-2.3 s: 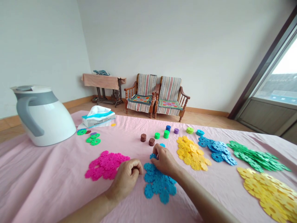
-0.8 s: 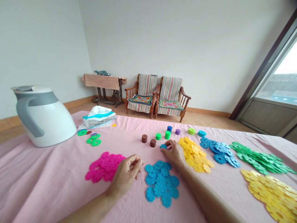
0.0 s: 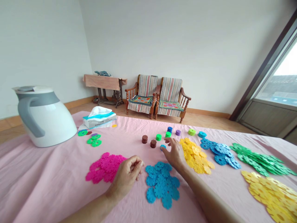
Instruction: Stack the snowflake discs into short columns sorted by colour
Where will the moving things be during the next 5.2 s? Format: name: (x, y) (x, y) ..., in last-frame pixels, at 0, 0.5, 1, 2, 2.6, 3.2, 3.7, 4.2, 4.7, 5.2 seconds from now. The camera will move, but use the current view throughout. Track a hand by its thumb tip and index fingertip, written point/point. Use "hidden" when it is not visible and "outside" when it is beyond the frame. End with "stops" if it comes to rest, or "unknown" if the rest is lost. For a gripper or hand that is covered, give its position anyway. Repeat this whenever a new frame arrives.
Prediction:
light blue snowflake disc: (168, 167) (168, 167) (168, 167) (168, 167) (169, 162) (163, 145) stops
right hand: (164, 147)/(164, 140) (153, 146)/(155, 135) (154, 145)/(156, 135) (168, 152)/(167, 152) (172, 165)/(169, 161) (163, 147)/(165, 144) (163, 148)/(164, 142) (161, 151)/(157, 145) (162, 151)/(158, 144) (166, 162)/(161, 156)

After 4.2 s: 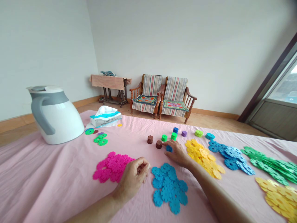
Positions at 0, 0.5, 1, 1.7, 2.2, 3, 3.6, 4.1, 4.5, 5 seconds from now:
light blue snowflake disc: hidden hidden (167, 166) (166, 164) (153, 164) (170, 146) (169, 147) (169, 147) (169, 147) hidden
light blue snowflake disc: hidden hidden hidden hidden hidden hidden hidden (166, 167) (166, 167) (171, 146)
right hand: (167, 152)/(163, 145) (168, 152)/(163, 145) (173, 164)/(167, 158) (168, 167)/(167, 164) (154, 172)/(150, 161) (169, 149)/(170, 145) (169, 150)/(170, 146) (174, 168)/(166, 161) (170, 173)/(161, 166) (172, 150)/(170, 146)

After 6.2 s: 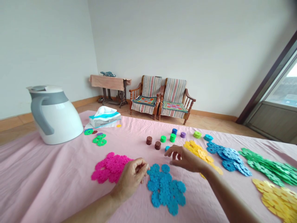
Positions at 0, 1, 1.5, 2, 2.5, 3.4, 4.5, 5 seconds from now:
light blue snowflake disc: (166, 168) (166, 167) (161, 166) (161, 166) (155, 164) (170, 143) (168, 147) (168, 147)
right hand: (171, 161)/(166, 156) (173, 170)/(162, 166) (167, 169)/(162, 167) (165, 171)/(159, 165) (159, 164)/(159, 162) (168, 145)/(169, 143) (170, 144)/(171, 146) (160, 175)/(155, 168)

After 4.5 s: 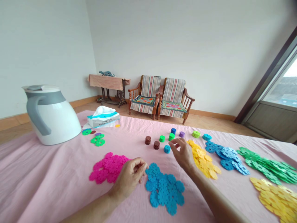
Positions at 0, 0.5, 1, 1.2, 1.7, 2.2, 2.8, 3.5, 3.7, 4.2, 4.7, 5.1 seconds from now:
light blue snowflake disc: hidden (156, 169) (151, 166) (148, 165) (170, 143) (167, 147) stops
left hand: (149, 163)/(148, 171) (148, 163)/(147, 170) (151, 168)/(149, 171) (149, 163)/(145, 171) (149, 162)/(147, 169) (149, 163)/(147, 171) (149, 163)/(147, 171) (149, 163)/(147, 171) (149, 163)/(147, 171) (145, 161)/(145, 161) (147, 162)/(146, 164) (150, 164)/(148, 167)
right hand: (169, 144)/(169, 146) (159, 175)/(154, 168) (154, 168)/(152, 166) (150, 172)/(147, 164) (169, 145)/(171, 142) (167, 149)/(168, 145) (166, 152)/(167, 141) (167, 151)/(167, 141) (167, 151)/(167, 140) (158, 171)/(149, 165) (157, 171)/(152, 165) (155, 167)/(149, 161)

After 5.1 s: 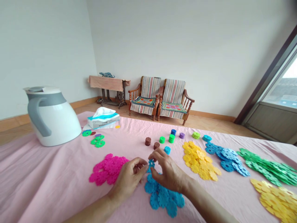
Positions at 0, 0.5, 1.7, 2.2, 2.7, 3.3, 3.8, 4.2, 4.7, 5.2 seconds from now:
light blue snowflake disc: (151, 164) (147, 164) (167, 148) (167, 148) (167, 148) (167, 148) hidden hidden hidden hidden
light blue snowflake disc: hidden hidden (151, 168) (151, 168) (153, 166) (147, 163) (169, 146) (167, 148) stops
left hand: (150, 166)/(148, 168) (147, 161)/(144, 171) (148, 162)/(147, 171) (142, 157)/(140, 167) (146, 161)/(144, 165) (147, 161)/(144, 171) (148, 163)/(145, 172) stops
right hand: (155, 169)/(149, 162) (147, 169)/(146, 161) (167, 150)/(168, 147) (158, 163)/(153, 159) (158, 169)/(154, 167) (148, 169)/(146, 160) (169, 148)/(170, 145) (168, 149)/(169, 146) (166, 152)/(168, 142) (167, 152)/(168, 142)

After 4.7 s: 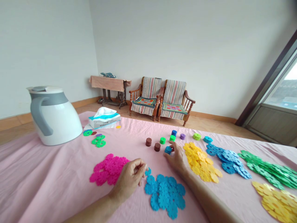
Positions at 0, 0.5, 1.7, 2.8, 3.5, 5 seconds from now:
light blue snowflake disc: (148, 172) (148, 172) (149, 170) (170, 145) (168, 148) (168, 148)
left hand: (149, 165)/(146, 173) (149, 164)/(146, 173) (145, 160)/(142, 164) (149, 163)/(147, 171) stops
right hand: (167, 153)/(168, 143) (168, 153)/(168, 143) (151, 175)/(147, 169) (167, 148)/(169, 144) (168, 150)/(169, 147) (149, 174)/(146, 164)

